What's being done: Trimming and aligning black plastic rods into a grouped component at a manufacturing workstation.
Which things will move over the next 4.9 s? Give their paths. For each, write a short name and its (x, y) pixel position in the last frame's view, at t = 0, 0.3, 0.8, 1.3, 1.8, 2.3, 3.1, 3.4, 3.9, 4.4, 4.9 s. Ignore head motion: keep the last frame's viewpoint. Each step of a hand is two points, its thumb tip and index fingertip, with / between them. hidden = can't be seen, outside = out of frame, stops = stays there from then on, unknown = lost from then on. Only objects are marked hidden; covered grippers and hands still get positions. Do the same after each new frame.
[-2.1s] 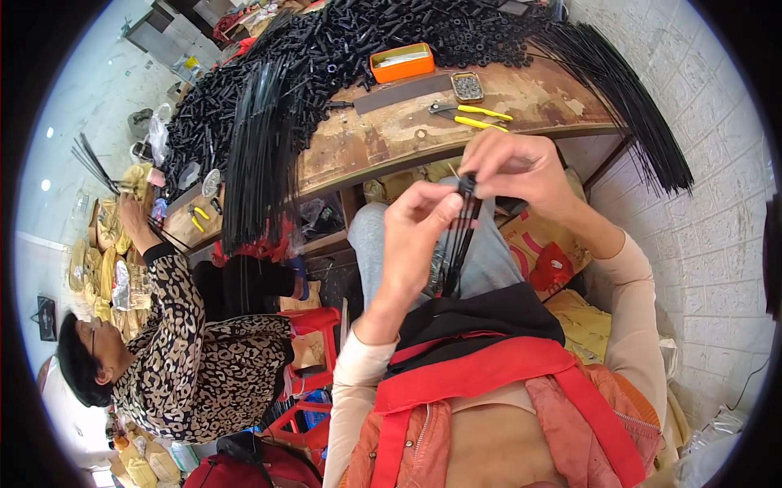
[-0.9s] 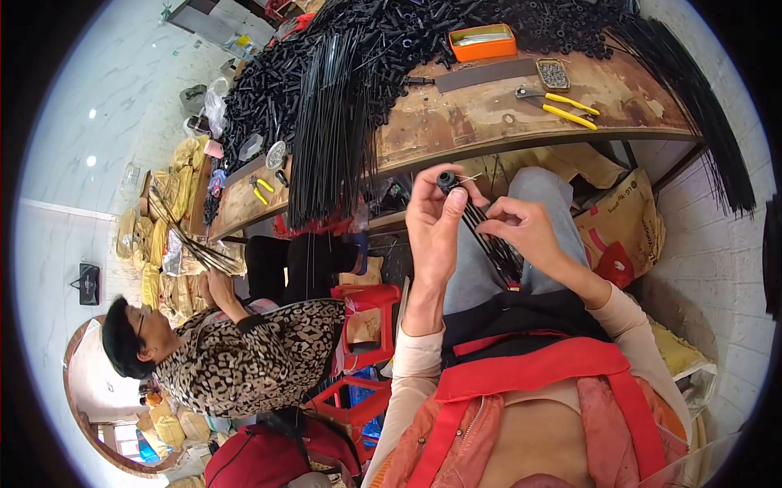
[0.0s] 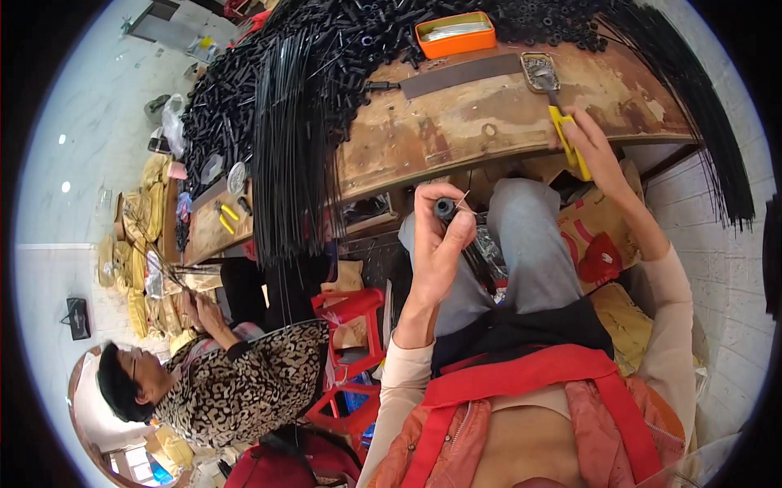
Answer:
black rod assembly with round hub: (469, 248) (472, 290) (484, 335) (488, 334) (491, 330) (491, 336) (478, 305) (472, 288) (475, 238) (479, 274) (483, 323)
yellow-handled cutting pliers: (562, 123) (537, 250) (541, 304) (554, 317) (554, 321) (550, 339) (545, 287) (526, 269) (525, 79) (565, 51) (542, 233)
left hand: (469, 211)/(461, 199) (485, 264)/(486, 230) (496, 323)/(494, 270) (498, 321)/(508, 276) (498, 317)/(514, 277) (498, 324)/(511, 292) (486, 283)/(480, 265) (467, 269)/(475, 251) (467, 204)/(476, 198) (468, 247)/(484, 216) (456, 298)/(489, 239)
right hand: (555, 136)/(552, 132) (553, 251)/(528, 223) (558, 301)/(537, 284) (576, 331)/(568, 299) (564, 323)/(560, 291) (568, 372)/(552, 367) (545, 305)/(561, 304) (528, 279)/(544, 263) (546, 78)/(538, 71) (540, 56)/(538, 63) (501, 275)/(497, 268)

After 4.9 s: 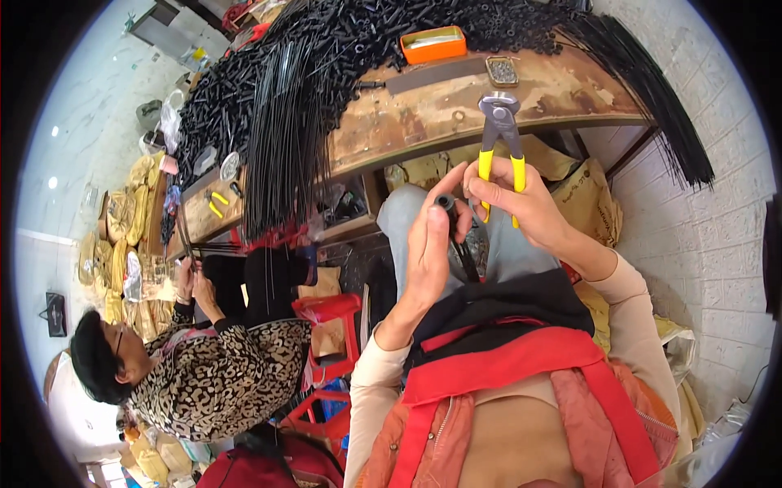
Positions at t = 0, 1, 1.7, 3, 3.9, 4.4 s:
black rod assembly with round hub: (461, 242) (468, 248) (462, 249) (462, 252) (288, 228) hidden
yellow-handled cutting pliers: (501, 152) (518, 216) (515, 218) (526, 235) (574, 102) (587, 110)
left hand: (434, 206)/(460, 172) (447, 212)/(478, 186) (451, 211)/(473, 180) (434, 209)/(468, 223) (150, 113)/(202, 97) (376, 257)/(377, 258)
right hand: (471, 189)/(469, 192) (489, 219)/(486, 201) (485, 215)/(479, 195) (528, 248)/(531, 258) (568, 111)/(578, 103) (658, 87)/(659, 83)

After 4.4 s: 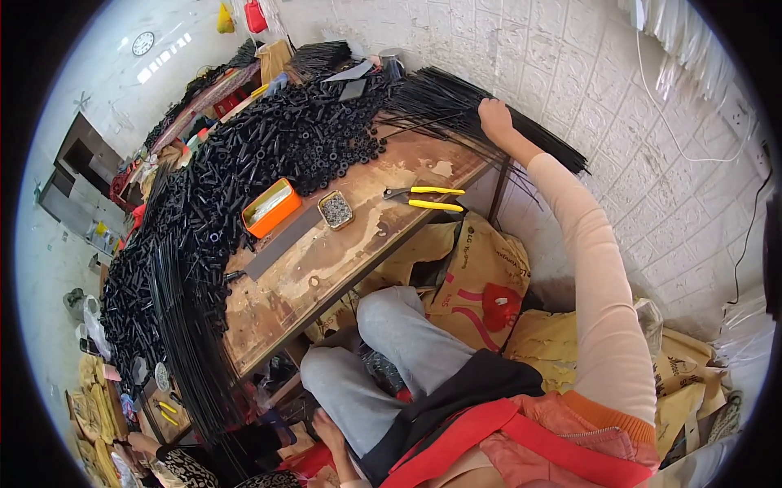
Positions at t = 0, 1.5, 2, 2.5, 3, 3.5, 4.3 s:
bundle of thin black rods: hidden (205, 350) (240, 362) (264, 345) (262, 342) (255, 326) (283, 307)
left hand: (318, 414)/(320, 412) (239, 380)/(257, 372) (221, 360)/(254, 338) (261, 348)/(292, 336) (248, 345)/(278, 323) (240, 321)/(267, 302) (273, 321)/(275, 306)
right hand: (487, 111)/(487, 106) (212, 303)/(257, 313) (155, 280)/(161, 293) (182, 277)/(186, 281) (196, 285)/(198, 285) (201, 289)/(203, 293) (290, 324)/(283, 324)

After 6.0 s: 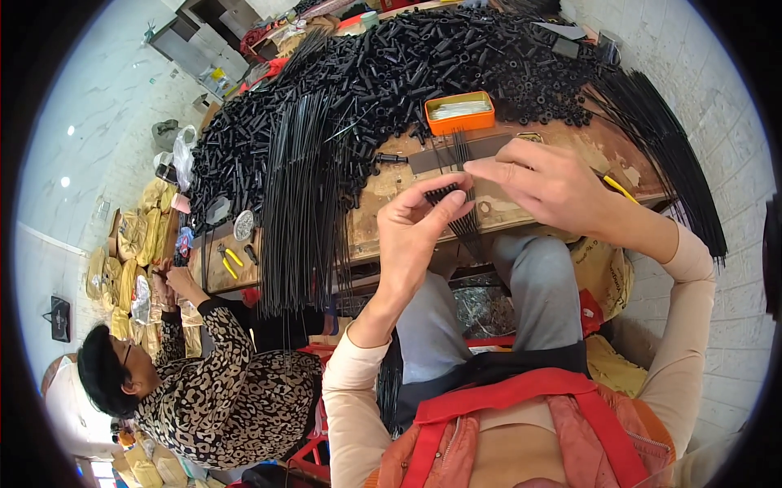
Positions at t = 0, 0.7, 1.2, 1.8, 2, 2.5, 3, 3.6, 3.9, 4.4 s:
bundle of thin black rods: (462, 213) (467, 217) (469, 221) (472, 222) (472, 225) (473, 225) (477, 233) (471, 209) stops
thin silver wire: hidden (469, 190) (473, 192) (474, 190) (484, 188) (484, 189) (477, 202) (476, 235) (491, 277) (477, 258)
left hand: (459, 196)/(459, 171) (457, 196)/(459, 178) (462, 203)/(466, 182) (464, 207)/(466, 183) (465, 205)/(470, 180) (463, 207)/(468, 181) (475, 215)/(482, 189) (487, 250)/(489, 205) (487, 250)/(491, 201) (484, 245)/(495, 198)
right hand: (508, 181)/(478, 164) (515, 201)/(480, 180) (516, 201)/(496, 180) (523, 199)/(504, 181) (538, 195)/(519, 178) (546, 200)/(521, 178) (533, 215)/(509, 191) (479, 112)/(478, 109) (468, 108)/(466, 107) (468, 103)/(468, 100)

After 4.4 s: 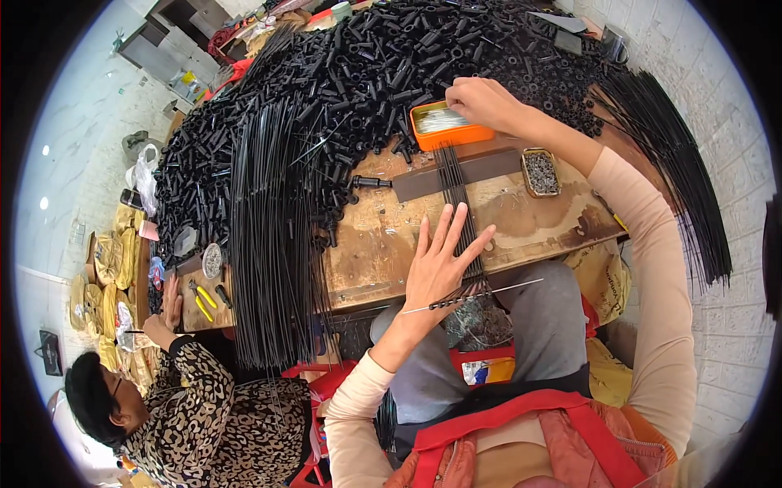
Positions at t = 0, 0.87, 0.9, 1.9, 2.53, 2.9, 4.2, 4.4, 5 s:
thin silver wire: hidden hidden hidden (447, 146) (458, 132) hidden hidden hidden hidden
right hand: (457, 106)/(455, 103) (482, 143)/(475, 139) (485, 144)/(478, 140) (458, 142)/(448, 138) (474, 140)/(463, 131) (491, 141)/(479, 134) (478, 144)/(476, 140) (477, 146)/(473, 142) (467, 147)/(463, 140)

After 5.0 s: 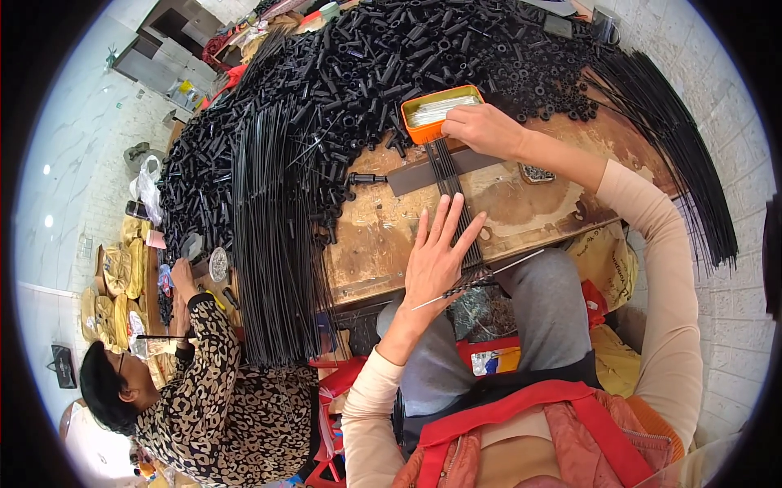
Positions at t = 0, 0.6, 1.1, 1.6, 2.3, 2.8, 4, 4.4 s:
bundle of thin black rods: (463, 227) (464, 230) (473, 280) (477, 282) (477, 284) (476, 286) (450, 254) (615, 337)
thin silver wire: (478, 279) (494, 277) (493, 425) (485, 421) (484, 427) (485, 426) hidden hidden
thin silver wire: hidden hidden hidden (449, 150) (439, 154) (432, 154) hidden hidden
left hand: (475, 269)/(484, 214) (476, 269)/(482, 215) (450, 276)/(485, 235) (452, 272)/(485, 231) (451, 275)/(485, 231) (451, 273)/(485, 233) (482, 316)/(480, 315) (514, 367)/(531, 357)
right hand: (456, 138)/(452, 132) (442, 121)/(441, 117) (449, 104)/(449, 101) (485, 149)/(467, 143) (477, 145)/(463, 140) (457, 145)/(450, 143) (684, 372)/(724, 303) (646, 273)/(582, 257)

